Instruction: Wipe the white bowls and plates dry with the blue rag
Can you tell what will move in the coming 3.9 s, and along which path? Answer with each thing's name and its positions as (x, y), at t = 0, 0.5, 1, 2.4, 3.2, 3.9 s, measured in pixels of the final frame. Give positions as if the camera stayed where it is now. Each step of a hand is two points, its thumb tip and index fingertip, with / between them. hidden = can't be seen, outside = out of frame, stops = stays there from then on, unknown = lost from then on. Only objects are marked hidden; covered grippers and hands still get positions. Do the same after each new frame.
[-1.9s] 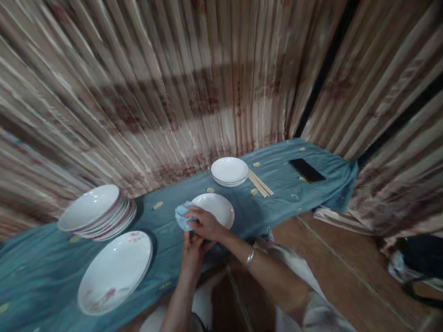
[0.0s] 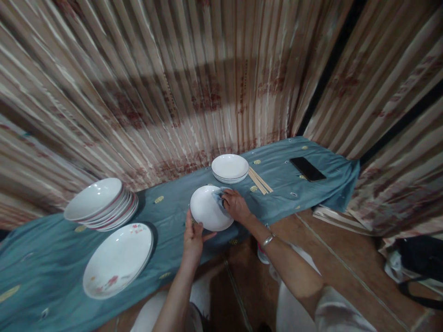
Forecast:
small white bowl: (211, 208) (213, 209) (213, 210) (219, 205) (218, 207) (224, 203)
light blue rag: (219, 196) (215, 192) (205, 189) (203, 224) (227, 211) (204, 199)
left hand: (204, 221)/(189, 209) (208, 221)/(191, 207) (208, 221)/(190, 208) (211, 225)/(199, 210) (208, 218)/(194, 207) (210, 216)/(196, 204)
right hand: (224, 200)/(219, 201) (219, 196)/(215, 185) (209, 195)/(204, 184) (209, 224)/(202, 225) (232, 214)/(228, 216) (207, 213)/(199, 198)

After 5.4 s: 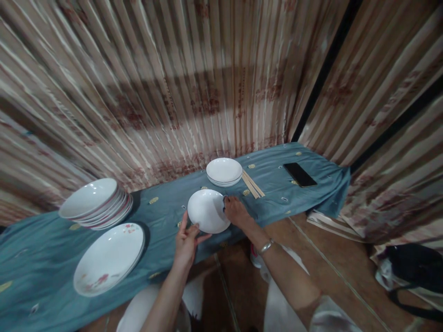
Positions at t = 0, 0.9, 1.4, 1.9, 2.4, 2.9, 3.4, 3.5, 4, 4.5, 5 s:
small white bowl: (208, 211) (206, 208) (206, 208) (207, 207) (207, 206) (210, 205) (215, 210) (214, 211) (212, 211) (204, 208) (194, 203)
light blue rag: (226, 205) (215, 225) (200, 231) (200, 235) (201, 219) (184, 213) (199, 190) (206, 188) (225, 203) (224, 209) (221, 222)
left hand: (202, 223)/(187, 211) (199, 223)/(183, 210) (191, 218)/(184, 209) unknown
right hand: (227, 206)/(225, 202) (218, 229)/(217, 232) (201, 233)/(202, 236) (193, 226)/(194, 232) (200, 206)/(202, 213) (193, 218)/(182, 213) (203, 198)/(198, 189) (209, 194)/(205, 187) (227, 198)/(227, 198) (225, 204)/(227, 205) (216, 209)/(217, 217)

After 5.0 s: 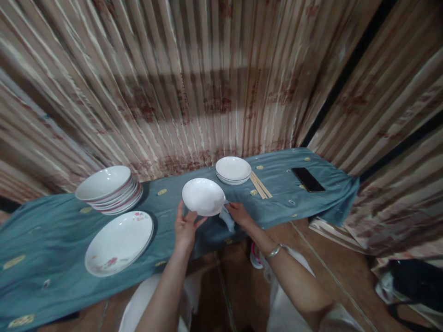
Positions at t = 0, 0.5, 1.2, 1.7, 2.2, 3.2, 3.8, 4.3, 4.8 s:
small white bowl: (204, 196) (201, 195) (212, 191) (220, 188) (225, 187) (218, 194) (216, 196) (210, 198) (203, 205)
light blue rag: (227, 218) (222, 218) (229, 218) (236, 214) (239, 212) (235, 217) (235, 217) (226, 214) (219, 192)
left hand: (198, 210)/(184, 200) (195, 210)/(182, 204) (205, 209)/(195, 202) (214, 205)/(203, 199) (218, 203)/(207, 197) (210, 210)/(201, 204) (224, 217)/(226, 211) (212, 213)/(215, 208) (194, 210)/(193, 207)
right hand: (224, 205)/(224, 213) (218, 207)/(217, 212) (223, 204)/(222, 205) (231, 198)/(229, 200) (235, 197)/(232, 198) (233, 195)/(230, 196) (230, 196)/(228, 199) (224, 191)/(222, 203) (219, 189)/(217, 181)

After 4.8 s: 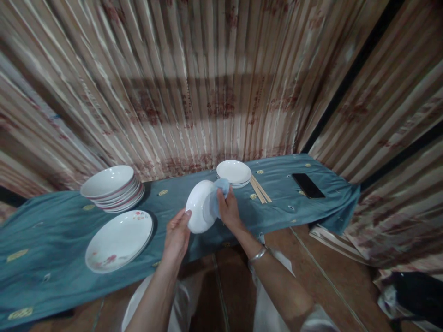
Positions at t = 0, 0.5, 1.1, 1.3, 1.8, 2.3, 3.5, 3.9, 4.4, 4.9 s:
small white bowl: (203, 207) (199, 210) (197, 209) (195, 211) (193, 212) (195, 210) (194, 215) (194, 213) (197, 215) (198, 213)
light blue rag: (219, 195) (215, 200) (207, 194) (208, 201) (217, 219) (219, 212) (197, 191) (186, 206) (187, 190) (211, 189)
left hand: (194, 210)/(193, 208) (192, 211)/(192, 210) (188, 209)/(187, 209) (185, 208)/(183, 209) (180, 209)/(179, 209) (185, 208)/(183, 208) (181, 209)/(182, 210) (183, 210)/(182, 209) (187, 211)/(189, 209) (187, 210)/(187, 209)
right hand: (219, 191)/(217, 184) (194, 204)/(192, 187) (204, 202)/(207, 188) (202, 209)/(208, 194) (195, 227)/(196, 207) (191, 216)/(194, 195) (205, 176)/(199, 176) (186, 210)/(186, 195) (188, 194)/(185, 187) (213, 191)/(210, 188)

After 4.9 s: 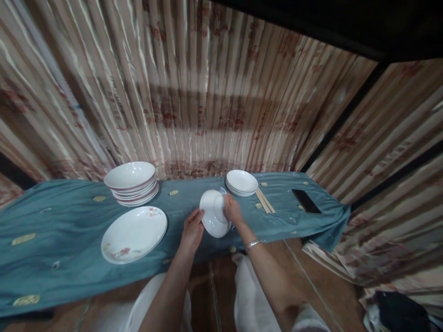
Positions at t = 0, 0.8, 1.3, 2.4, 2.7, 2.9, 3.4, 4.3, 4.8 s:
light blue rag: (223, 194) (224, 222) (202, 221) (202, 196) (210, 193) (218, 194) (229, 203) (228, 230) (215, 228)
left hand: (206, 209)/(205, 208) (198, 210)/(199, 209) (190, 210)/(198, 209) (205, 207)/(204, 211) stops
right hand: (225, 196)/(221, 193) (223, 231)/(228, 217) (205, 236)/(200, 220) (205, 200)/(200, 196) (213, 195)/(209, 193) (219, 196)/(216, 195) (231, 206)/(228, 203) (226, 237)/(231, 224) (216, 239)/(217, 221)

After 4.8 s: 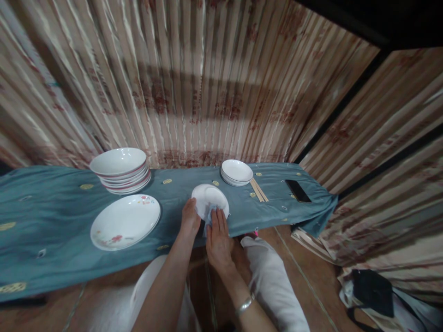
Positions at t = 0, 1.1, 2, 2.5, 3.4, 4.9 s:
light blue rag: (209, 216) (196, 187) (216, 182) (227, 192) (230, 210) (197, 202)
right hand: (210, 226)/(212, 209) (202, 187)/(195, 185) (219, 184)/(216, 185) (228, 194)/(227, 193) (229, 216)/(231, 208) (201, 210)/(193, 199)

